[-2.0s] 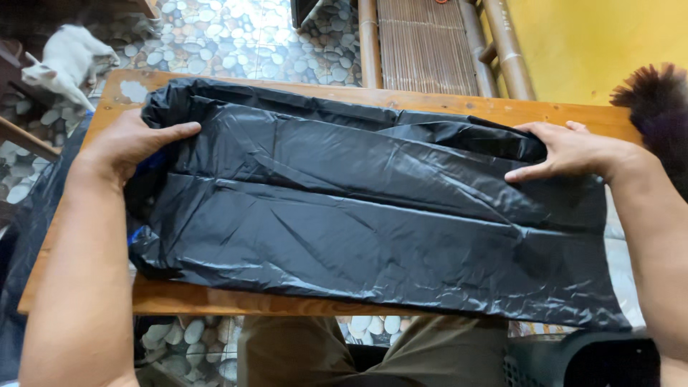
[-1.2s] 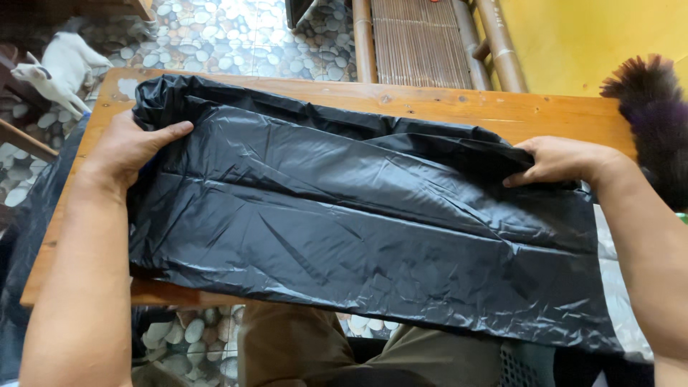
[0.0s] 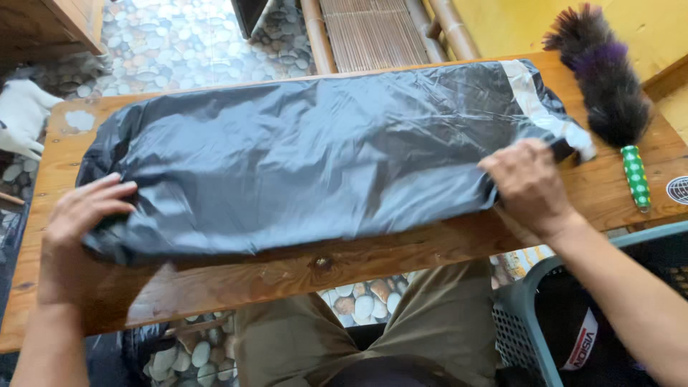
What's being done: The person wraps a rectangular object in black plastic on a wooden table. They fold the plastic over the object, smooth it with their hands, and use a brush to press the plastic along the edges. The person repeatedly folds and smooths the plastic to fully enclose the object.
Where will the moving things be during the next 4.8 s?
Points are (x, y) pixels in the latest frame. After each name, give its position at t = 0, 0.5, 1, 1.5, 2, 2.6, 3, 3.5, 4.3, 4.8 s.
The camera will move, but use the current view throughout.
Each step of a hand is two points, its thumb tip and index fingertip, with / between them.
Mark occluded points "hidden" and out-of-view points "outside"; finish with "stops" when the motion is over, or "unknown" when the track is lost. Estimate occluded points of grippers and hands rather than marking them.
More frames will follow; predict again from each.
feather duster with a green handle: (611, 97) (611, 97) (605, 96) (583, 85) (354, 191) (135, 270) (211, 236) (438, 168) (569, 180) (293, 203)
left hand: (135, 235)/(130, 214) (100, 286)/(122, 233) (156, 245)/(139, 208) (175, 247)/(159, 213) (176, 255)/(153, 218) (92, 244)/(65, 219) (117, 247)/(73, 211) (163, 246)/(130, 207) (166, 246)/(133, 208) (151, 253)/(110, 209)
right hand: (503, 174)/(487, 168) (517, 231)/(511, 186) (612, 182)/(625, 147) (576, 104)/(562, 147) (390, 289)/(373, 301) (272, 348)/(268, 369) (291, 332)/(287, 352) (473, 264)/(447, 273) (534, 269)/(502, 272) (372, 305)/(351, 322)

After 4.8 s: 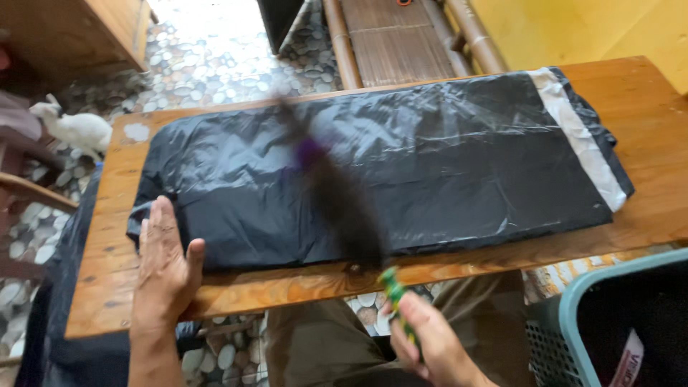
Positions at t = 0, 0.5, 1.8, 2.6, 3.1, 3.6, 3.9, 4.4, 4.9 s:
feather duster with a green handle: (339, 204) (297, 210) (469, 176) (618, 212) (555, 176) (534, 173) outside (679, 159) (668, 144)
left hand: (202, 249)/(167, 208) (196, 257)/(153, 210) (222, 251)/(190, 208) (376, 242)/(368, 190) (479, 199)/(462, 154) (476, 202)/(455, 162) (477, 203)/(460, 160) (477, 204)/(460, 160) (455, 182)/(438, 136)
right hand: (405, 307)/(384, 324) (369, 304)/(352, 322) (517, 273)/(487, 280) (591, 307)/(579, 313) (587, 303)/(585, 259) (596, 280)/(594, 239) (670, 259)/(684, 223) (652, 257)/(668, 222) (663, 247)/(678, 212)

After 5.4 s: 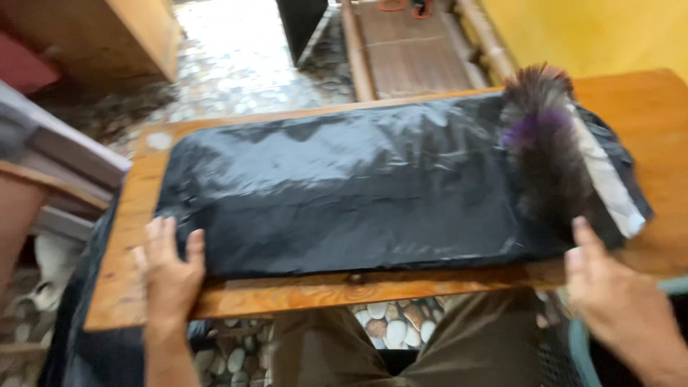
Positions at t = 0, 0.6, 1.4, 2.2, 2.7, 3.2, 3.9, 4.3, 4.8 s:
black plastic cover with a silver stripe: (387, 188) (387, 188) (387, 188) (387, 188) (387, 188) (417, 180) (401, 187) (390, 189) (381, 189)
feather duster with a green handle: (550, 172) (225, 256) (368, 180) (669, 115) (665, 107) stops
left hand: (198, 242)/(172, 227) (193, 259)/(171, 239) (213, 244)/(172, 224) (199, 244)/(169, 230) unknown
right hand: (564, 271)/(573, 232) (329, 307)/(308, 266) (444, 259)/(432, 223) outside (629, 147)/(635, 142) (611, 122)/(608, 137) (561, 135)/(601, 117) (558, 146)/(566, 150) (566, 147)/(558, 136)

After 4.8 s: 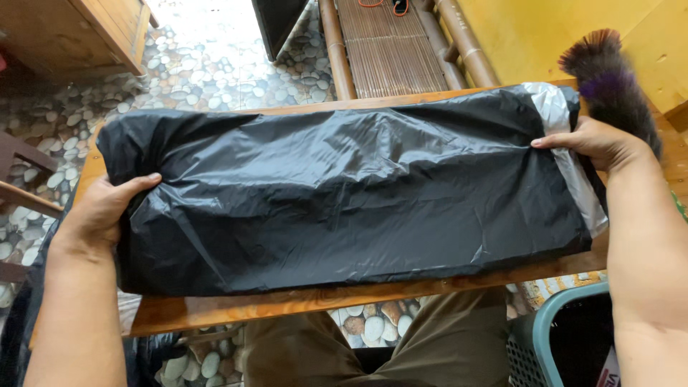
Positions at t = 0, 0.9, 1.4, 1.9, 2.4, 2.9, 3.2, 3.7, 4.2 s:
black plastic cover with a silver stripe: (355, 193) (353, 227) (369, 187) (356, 187) (346, 182) (356, 176) (355, 181) (346, 193) (331, 201)
left hand: (159, 183)/(156, 173) (132, 262)/(143, 251) (94, 226)/(93, 197) (176, 238)/(155, 224) (201, 180)/(175, 177) (216, 144)/(181, 135) (191, 139)/(185, 134) (159, 182)/(140, 180) (163, 285)/(164, 254)
right hand: (535, 151)/(528, 140) (590, 200)/(576, 183) unknown

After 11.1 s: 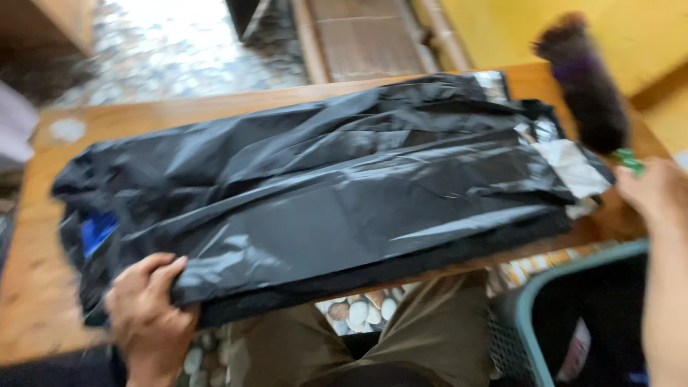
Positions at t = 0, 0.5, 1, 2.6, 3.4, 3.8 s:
black plastic cover with a silver stripe: (333, 199) (317, 199) (325, 210) (325, 199) (341, 200) (339, 198)
feather duster with a green handle: (591, 102) (515, 125) (229, 233) (436, 194) (494, 165) (510, 160)
left hand: (190, 299)/(186, 270) (193, 294)/(187, 269) (192, 295)/(185, 278) (194, 288)/(187, 270) (194, 297)/(193, 267) (197, 287)/(193, 270)
right hand: (624, 164)/(635, 177) (540, 224)/(522, 209) (292, 327)/(279, 325) (470, 297)/(471, 282) (544, 250)/(541, 227) (557, 275)/(559, 233)

